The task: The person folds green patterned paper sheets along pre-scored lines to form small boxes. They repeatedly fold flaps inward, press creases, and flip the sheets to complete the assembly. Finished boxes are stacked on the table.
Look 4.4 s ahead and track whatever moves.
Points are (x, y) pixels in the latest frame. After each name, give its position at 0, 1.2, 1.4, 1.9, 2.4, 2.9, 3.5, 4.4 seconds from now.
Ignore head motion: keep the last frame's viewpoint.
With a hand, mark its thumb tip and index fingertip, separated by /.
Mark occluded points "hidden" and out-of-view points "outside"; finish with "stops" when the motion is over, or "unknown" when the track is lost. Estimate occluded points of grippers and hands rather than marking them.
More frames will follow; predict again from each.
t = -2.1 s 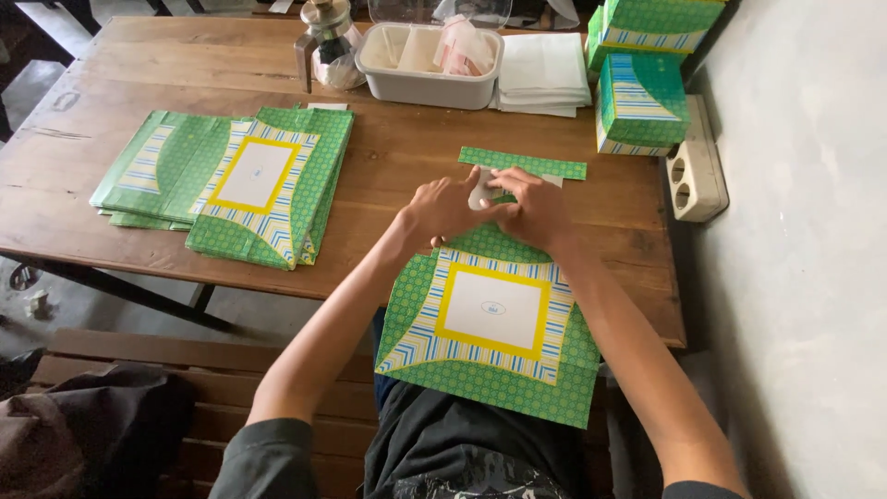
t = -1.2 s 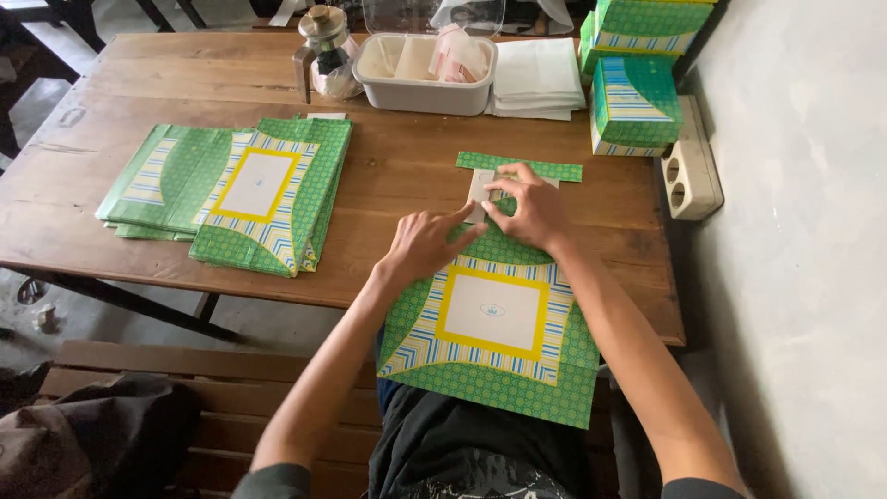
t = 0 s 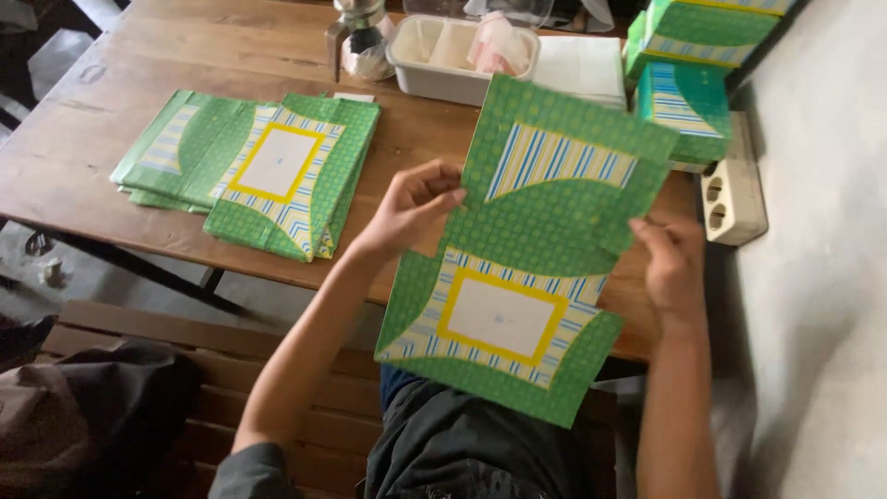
green patterned cardboard box sheet: (524, 256) (493, 257) (492, 257) (502, 249) stops
left hand: (463, 194)/(473, 178) (428, 296)/(447, 293) (418, 280)/(439, 306) (530, 321)/(514, 258) (530, 324)/(521, 267) (527, 316)/(537, 274) (531, 321)/(539, 254) (537, 319)/(531, 260)
right hand: (640, 228)/(633, 230) (542, 322)/(515, 336) (563, 322)/(541, 335) (585, 318)/(550, 316) (581, 289)/(579, 271) (569, 262)/(562, 253) (537, 296)/(534, 259) (542, 306)/(541, 274)

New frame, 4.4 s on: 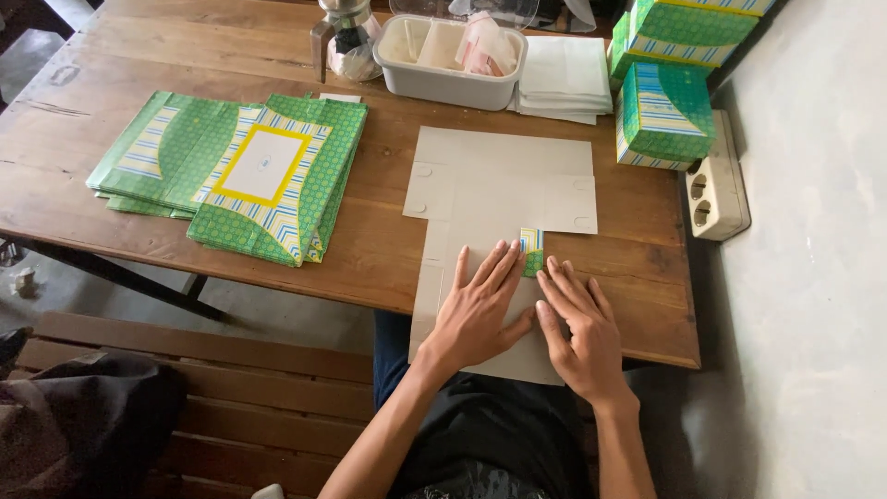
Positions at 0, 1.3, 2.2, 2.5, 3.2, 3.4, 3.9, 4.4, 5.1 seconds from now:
left hand: (532, 317)/(524, 258) (529, 314)/(525, 256) (531, 313)/(525, 255) (531, 313)/(525, 256) (527, 316)/(522, 258) (524, 317)/(522, 258) (529, 319)/(524, 257) (439, 262)/(412, 228) (457, 274)/(431, 228)
right hand: (537, 304)/(535, 272) (534, 284)/(534, 252) (530, 256)/(532, 230) (528, 255)/(535, 225) (532, 300)/(532, 267) (529, 289)/(531, 258) (523, 255)/(534, 226) (469, 282)/(490, 243) (460, 281)/(467, 247)

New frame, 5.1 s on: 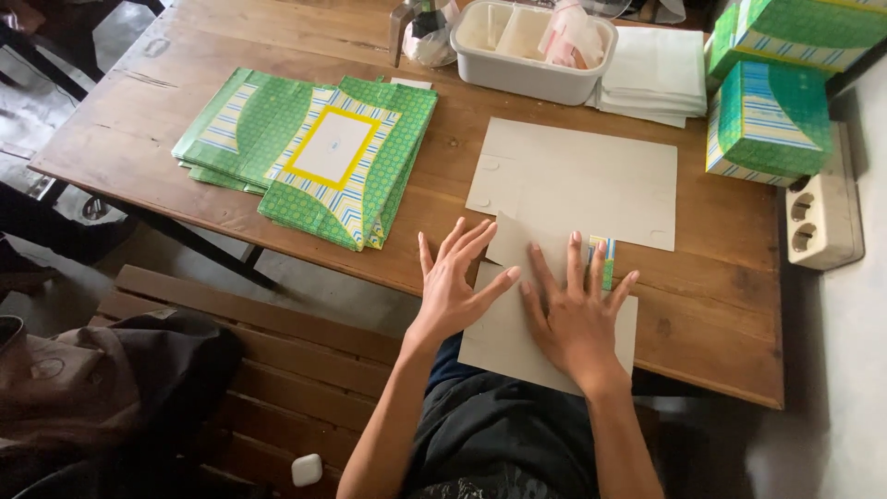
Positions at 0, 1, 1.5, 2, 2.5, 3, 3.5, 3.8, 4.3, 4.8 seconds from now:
left hand: (522, 277)/(497, 225) (564, 292)/(544, 251) (533, 307)/(520, 264) (538, 272)/(523, 235) (541, 251)/(528, 220) (532, 298)/(521, 260) (538, 262)/(520, 222) (539, 246)/(525, 208) (528, 305)/(519, 262) (534, 278)/(525, 239)
right hand: (522, 283)/(530, 248) (542, 287)/(531, 235) (538, 275)/(532, 242) (538, 275)/(532, 244) (534, 273)/(533, 251) (539, 275)/(531, 243) (536, 275)/(531, 244) (531, 274)/(532, 249) (538, 277)/(530, 245) (537, 279)/(530, 246)

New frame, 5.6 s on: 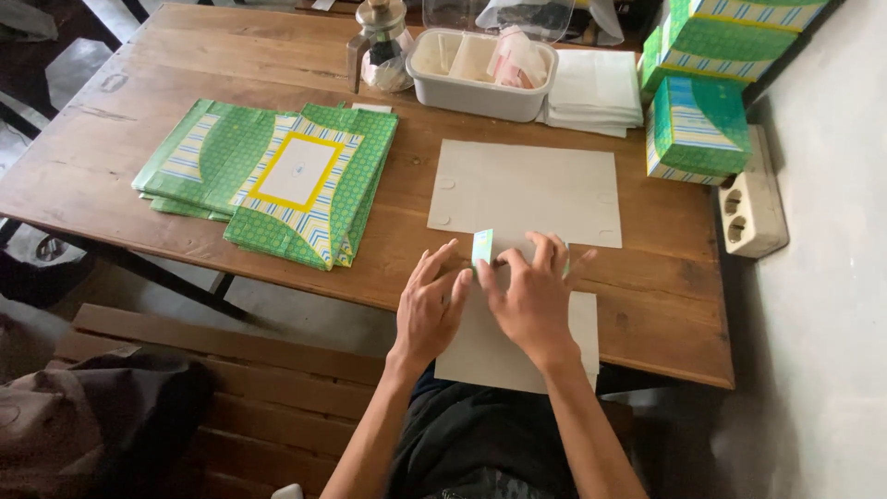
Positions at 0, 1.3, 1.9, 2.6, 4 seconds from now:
green patterned cardboard box sheet: (521, 258) (531, 275) (522, 272) (529, 269) (529, 274)
left hand: (470, 275)/(474, 271) (470, 274)/(479, 263) (464, 281)/(436, 271) (574, 316)/(555, 263) (565, 328)/(572, 276)
right hand: (478, 263)/(496, 265) (598, 274)/(595, 294) (582, 281)/(595, 295) (583, 296)/(603, 290) (570, 316)/(566, 289)

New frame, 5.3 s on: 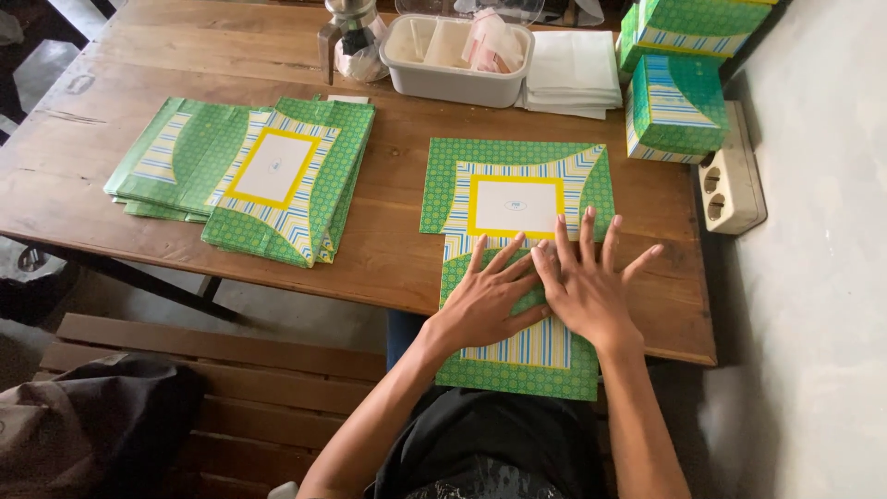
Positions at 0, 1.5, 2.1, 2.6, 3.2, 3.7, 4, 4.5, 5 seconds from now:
left hand: (551, 314)/(552, 269) (551, 314)/(553, 266) (549, 313)/(551, 259) (539, 314)/(548, 257) (470, 296)/(438, 251) (472, 292)/(442, 249) (474, 273)/(439, 242) (475, 262)/(437, 232) (476, 260)/(440, 232)
right hand: (535, 251)/(558, 219) (549, 249)/(560, 219) (559, 313)/(556, 282) (534, 284)/(550, 253) (475, 271)/(483, 232) (467, 268)/(472, 232) stops

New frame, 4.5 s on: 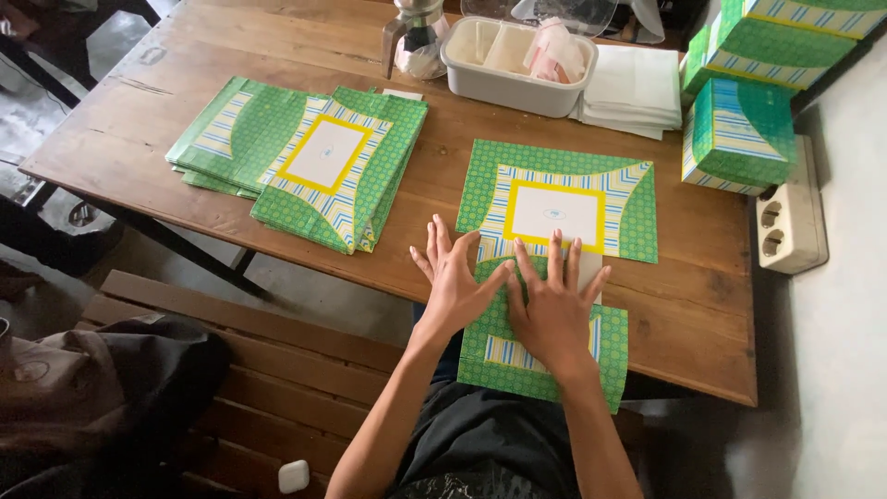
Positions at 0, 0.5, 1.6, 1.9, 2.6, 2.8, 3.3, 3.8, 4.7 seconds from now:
left hand: (516, 270)/(479, 236) (518, 268)/(483, 236) (527, 269)/(504, 223) (562, 294)/(520, 232) (513, 325)/(503, 277) (516, 330)/(512, 285) (530, 293)/(517, 254) (531, 281)/(519, 242) (528, 268)/(520, 232)
right hand: (508, 275)/(515, 243) (509, 276)/(514, 244) (515, 281)/(520, 241) (518, 296)/(528, 236) (512, 282)/(520, 242) (515, 284)/(513, 250) (515, 291)/(517, 255) (509, 283)/(520, 265) (511, 285)/(518, 274)

